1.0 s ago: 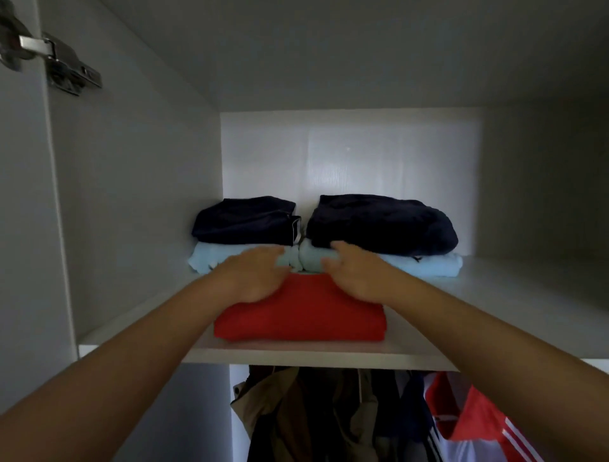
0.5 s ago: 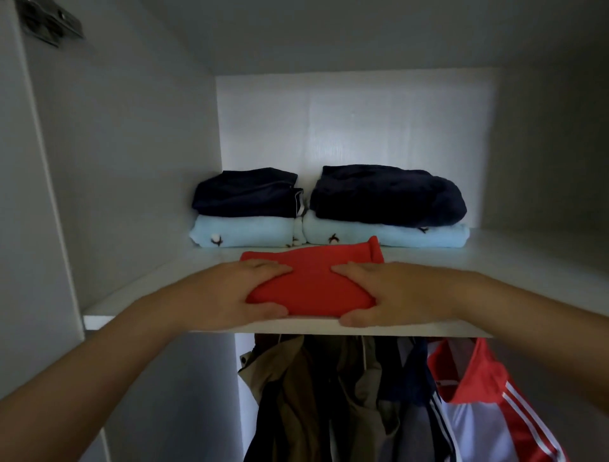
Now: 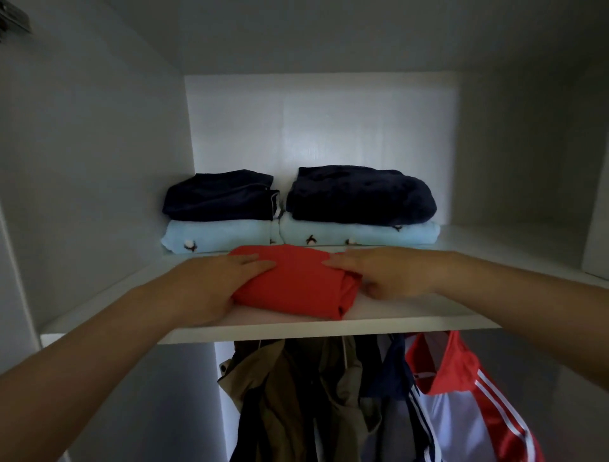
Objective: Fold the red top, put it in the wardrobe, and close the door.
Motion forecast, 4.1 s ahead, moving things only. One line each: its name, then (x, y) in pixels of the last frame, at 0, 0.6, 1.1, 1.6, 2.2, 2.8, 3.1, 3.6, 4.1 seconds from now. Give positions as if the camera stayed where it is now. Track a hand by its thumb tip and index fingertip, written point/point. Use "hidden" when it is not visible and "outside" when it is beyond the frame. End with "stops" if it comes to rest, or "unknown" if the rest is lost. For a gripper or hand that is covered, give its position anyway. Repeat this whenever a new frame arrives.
folded red top: (295, 281) (211, 269) (211, 263) (203, 256) (189, 263) (189, 263) (189, 263) hidden hidden
white wardrobe door with black knob: (12, 319) (12, 319) (12, 319) (12, 319) (12, 319) outside outside (128, 280) (139, 291)
left hand: (241, 289)/(280, 254) (164, 278)/(181, 249) (190, 252)/(190, 236) (181, 264)/(165, 246) unknown
right hand: (357, 284)/(320, 258) (270, 244)/(247, 243) (208, 256)/(226, 243) (220, 262)/(232, 244) unknown

